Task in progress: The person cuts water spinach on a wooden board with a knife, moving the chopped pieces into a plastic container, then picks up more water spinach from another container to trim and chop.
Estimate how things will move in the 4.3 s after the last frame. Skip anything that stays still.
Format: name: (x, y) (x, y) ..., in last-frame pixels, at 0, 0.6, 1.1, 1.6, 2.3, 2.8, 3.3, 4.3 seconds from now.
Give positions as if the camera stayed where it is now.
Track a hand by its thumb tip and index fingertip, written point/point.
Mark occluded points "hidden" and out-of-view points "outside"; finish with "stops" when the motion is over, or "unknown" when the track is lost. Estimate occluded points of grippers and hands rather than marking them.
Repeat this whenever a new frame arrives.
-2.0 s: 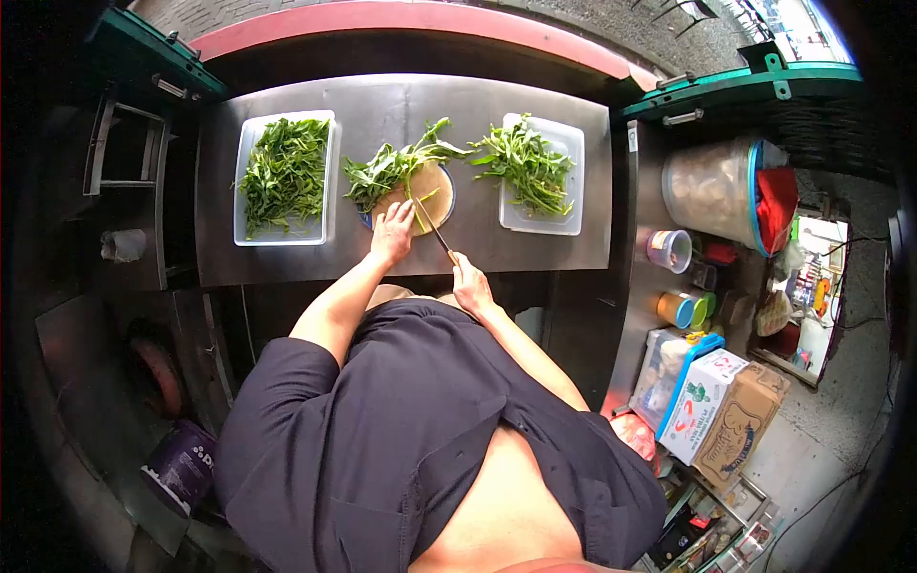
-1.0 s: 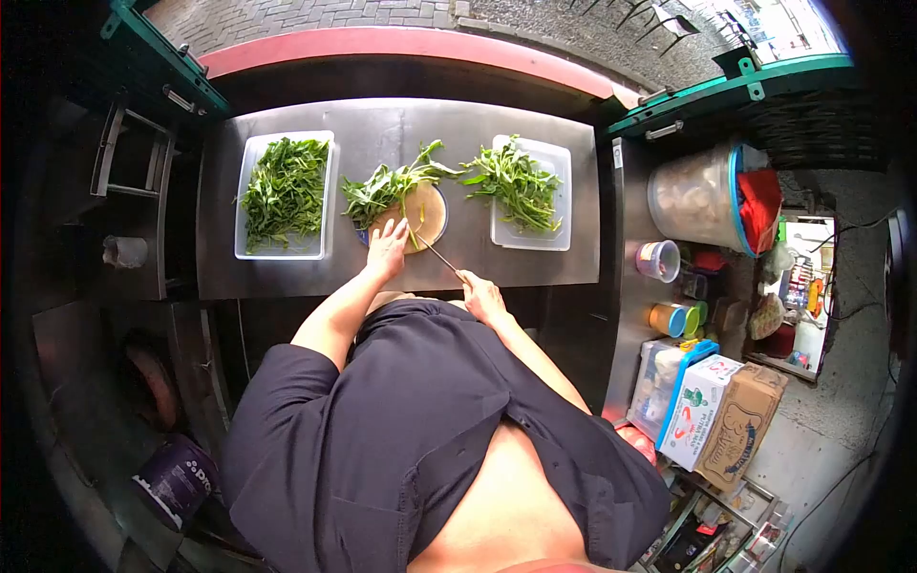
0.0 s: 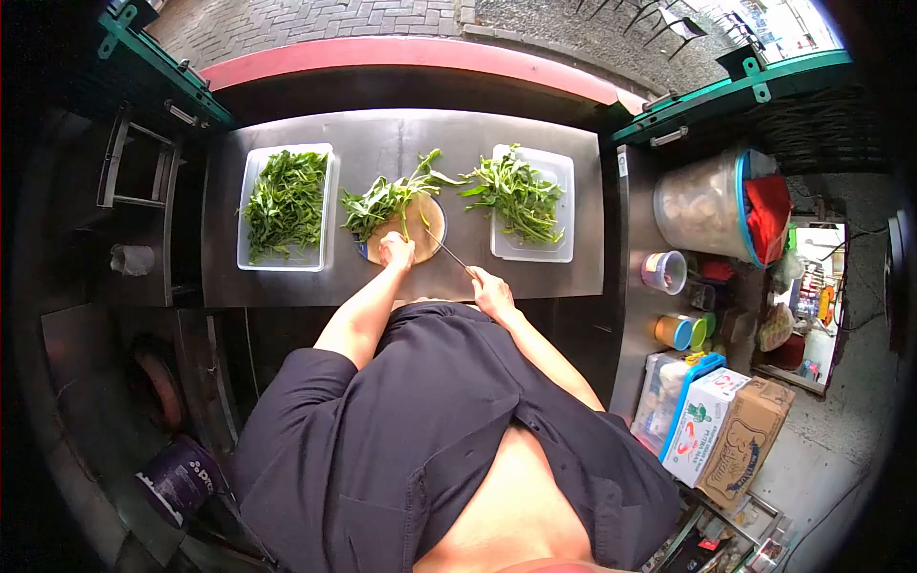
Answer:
kitchen knife with wooden handle: (453, 255) (467, 246) (460, 249) (449, 258) (440, 268) (441, 271) (454, 256) (459, 248)
left hand: (412, 242)/(402, 243) (419, 240)/(419, 240) (419, 248)/(413, 244) (415, 253)/(414, 232) (399, 258)/(409, 234) (399, 260)/(408, 233) (398, 262)/(408, 234) (415, 249)/(406, 241)
right hand: (474, 281)/(471, 268) (482, 267)/(479, 254) (478, 272)/(475, 258) (466, 281)/(463, 267) (456, 286)/(455, 277) (456, 292)/(456, 284) (466, 282)/(466, 269) (478, 270)/(476, 258)

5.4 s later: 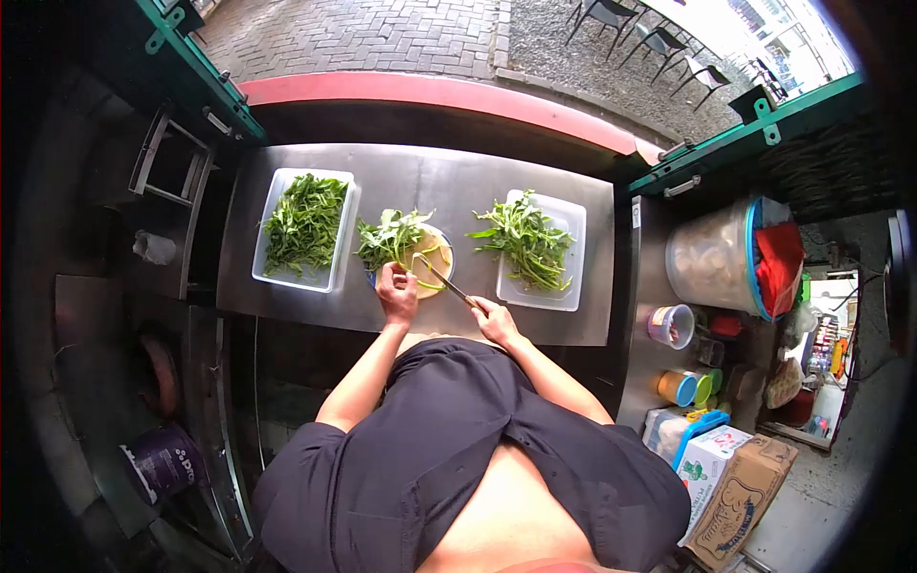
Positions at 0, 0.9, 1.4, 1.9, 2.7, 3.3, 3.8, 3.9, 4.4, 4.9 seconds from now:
kitchen knife with wooden handle: (453, 286) (440, 304) (430, 312) (437, 303) (454, 301) (450, 303) (441, 309) (440, 309) (440, 311) (447, 292)
long leafy water spinach stalk: (410, 271) (410, 289) (405, 285) (408, 292) (413, 279) (423, 272) stops
left hand: (408, 272)/(402, 268) (407, 285)/(401, 285) (393, 299)/(402, 283) (409, 288)/(398, 286) (415, 277)/(415, 277) (425, 277)/(423, 274) (416, 278)/(414, 276) (416, 280)/(413, 276) (414, 278)/(411, 277) (422, 278)/(413, 275)
right hand: (472, 310)/(470, 297) (454, 328)/(455, 316) (447, 331)/(447, 318) (451, 327)/(454, 315) (466, 327)/(469, 315) (463, 326)/(465, 314) (456, 331)/(459, 322) (455, 330)/(458, 322) (454, 335)/(454, 323) (458, 318)/(458, 305)

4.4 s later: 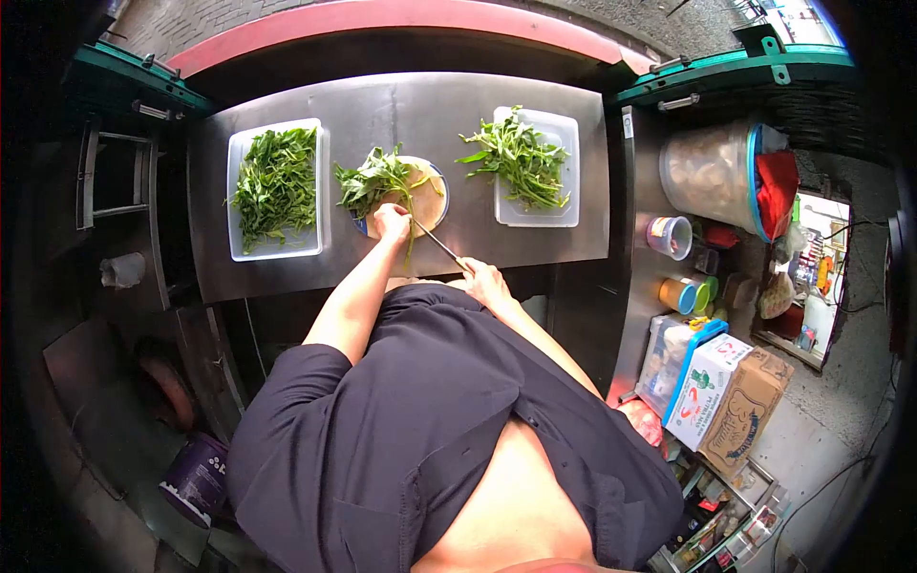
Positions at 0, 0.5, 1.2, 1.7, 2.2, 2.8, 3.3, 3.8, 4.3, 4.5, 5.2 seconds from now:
kitchen knife with wooden handle: (446, 249) (450, 229) (452, 220) (451, 214) (462, 221) (433, 245) (436, 251) (437, 239) (446, 233) (444, 231) (454, 223)
long leafy water spinach stalk: (410, 211) (409, 208) (408, 219) (397, 223) (400, 225) (399, 226) (398, 221) (397, 224) (391, 227) (393, 226) (398, 221)
right hand: (464, 273)/(462, 259) (467, 255)/(464, 241) (466, 244)/(464, 230) (467, 238)/(467, 225) (475, 247)/(476, 233) (451, 264)/(449, 251) (453, 274)/(450, 261) (452, 262)/(451, 248) (460, 258)/(460, 244) (459, 257)/(459, 243) (466, 247)/(467, 233)

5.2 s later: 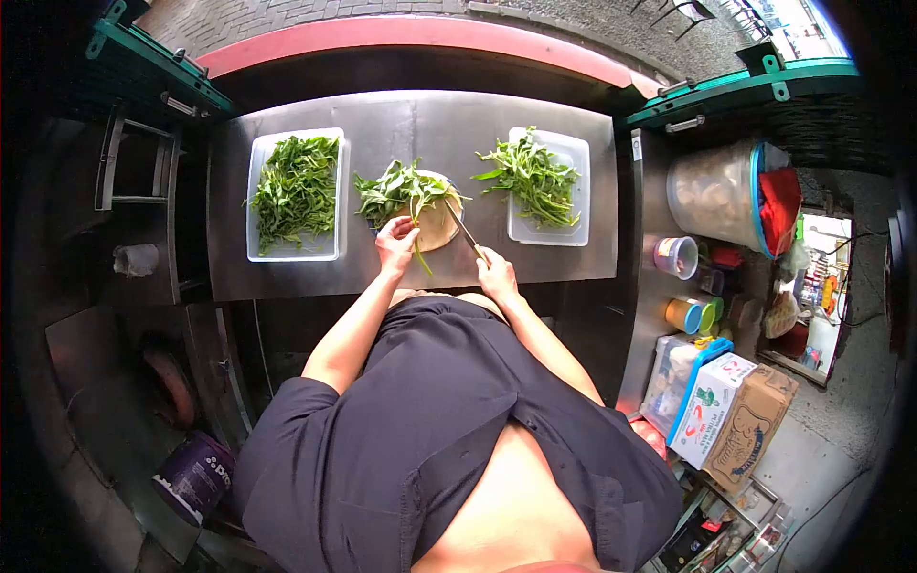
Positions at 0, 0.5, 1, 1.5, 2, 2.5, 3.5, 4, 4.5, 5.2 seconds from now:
kitchen knife with wooden handle: (468, 236) (467, 232) (460, 241) (457, 249) (453, 249) (453, 247) (457, 247) (461, 249) (450, 241) (449, 242)
right hand: (479, 259)/(481, 247) (478, 257)/(479, 245) (477, 266)/(478, 252) (469, 270)/(470, 257) (467, 272)/(466, 259) (468, 269)/(466, 257) (472, 270)/(471, 260) (476, 268)/(476, 255) (461, 261)/(460, 249) (461, 264)/(461, 253)

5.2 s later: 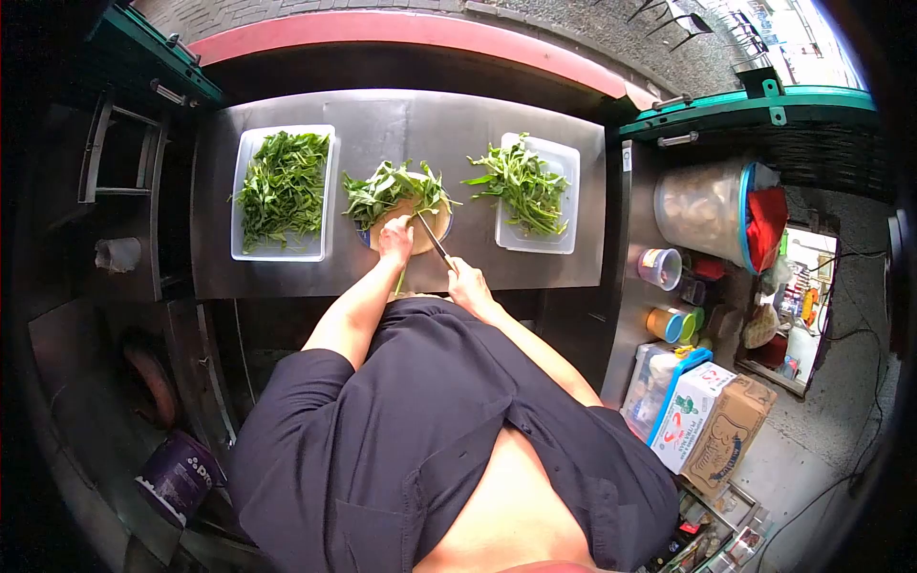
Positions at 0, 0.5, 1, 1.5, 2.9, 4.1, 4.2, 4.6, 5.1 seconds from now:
left hand: (411, 227)/(407, 218) (409, 230)/(405, 228) (411, 237)/(409, 222) (413, 237)/(409, 223) (407, 226)/(401, 228) (406, 225)/(401, 228) (405, 225)/(400, 227) (399, 221)/(397, 222) (391, 211)/(385, 211)

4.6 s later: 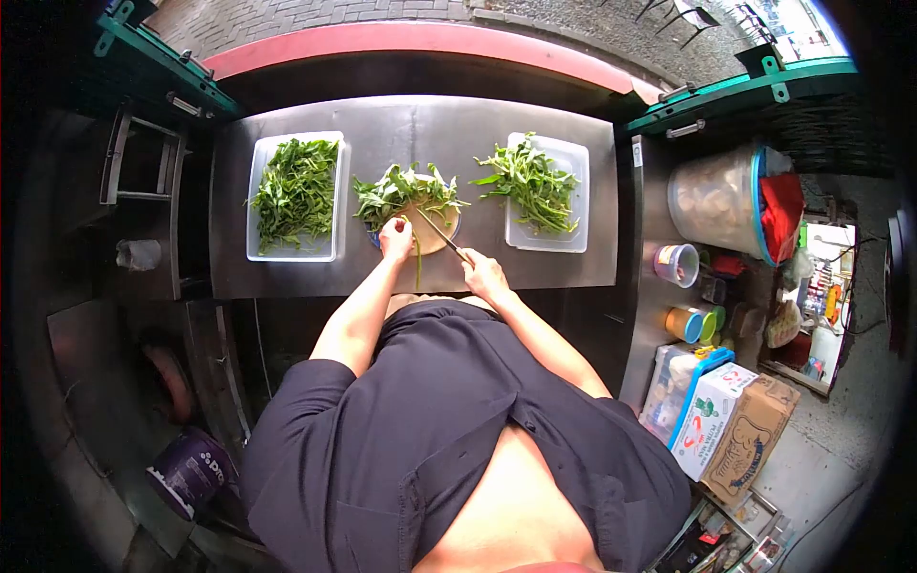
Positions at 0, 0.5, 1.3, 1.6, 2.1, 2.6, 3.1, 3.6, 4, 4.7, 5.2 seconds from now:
kitchen knife with wooden handle: (450, 244) (457, 244) (451, 262) (458, 259) (459, 258) (456, 254) (439, 264) (433, 253) (435, 250) (440, 257) (436, 262)
long leafy water spinach stalk: (417, 249) (419, 238) (425, 237) (425, 239) (429, 233) (421, 243) (420, 235) stops
left hand: (409, 223)/(407, 224) (400, 212)/(394, 213) (427, 236)/(418, 238) (415, 235)/(418, 226) (412, 233)/(413, 231) (406, 226)/(406, 226) (406, 213)/(410, 213) (400, 210)/(403, 211) (399, 211)/(407, 210) (408, 226)/(406, 220) (397, 244)/(408, 220)
right hand: (464, 264)/(463, 251) (471, 266)/(470, 252) (457, 286)/(463, 273) (463, 286)/(470, 274) (465, 283)/(471, 270) (464, 277)/(467, 263) (452, 290)/(455, 279) (445, 275)/(447, 262) (445, 268)/(446, 256) (451, 281)/(454, 270) (446, 289)/(447, 275)

